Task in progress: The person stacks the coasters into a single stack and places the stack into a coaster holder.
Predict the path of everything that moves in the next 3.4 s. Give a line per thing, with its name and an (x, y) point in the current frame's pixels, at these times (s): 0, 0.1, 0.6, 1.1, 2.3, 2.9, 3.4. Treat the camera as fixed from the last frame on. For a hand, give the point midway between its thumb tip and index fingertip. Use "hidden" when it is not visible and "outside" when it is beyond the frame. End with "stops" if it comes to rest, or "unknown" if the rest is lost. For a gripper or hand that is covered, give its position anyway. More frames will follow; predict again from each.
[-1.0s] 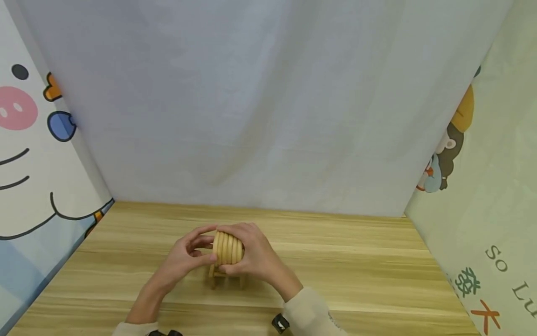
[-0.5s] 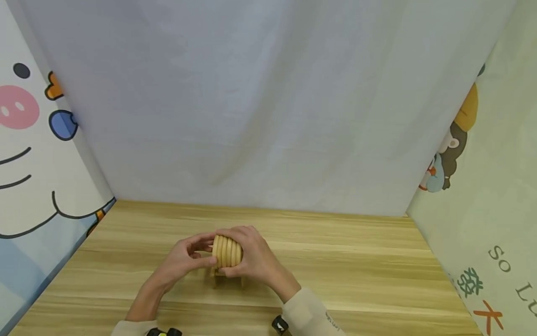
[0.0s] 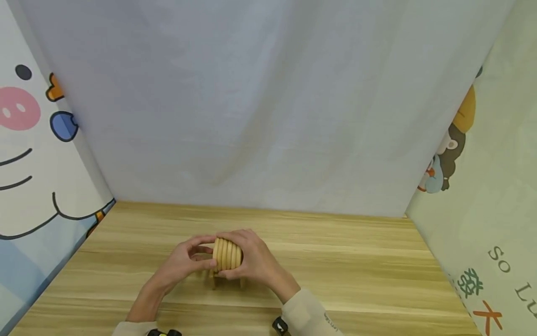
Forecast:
right hand: (218, 249) (218, 249) (218, 249) (217, 249) (223, 235) (224, 235) unknown

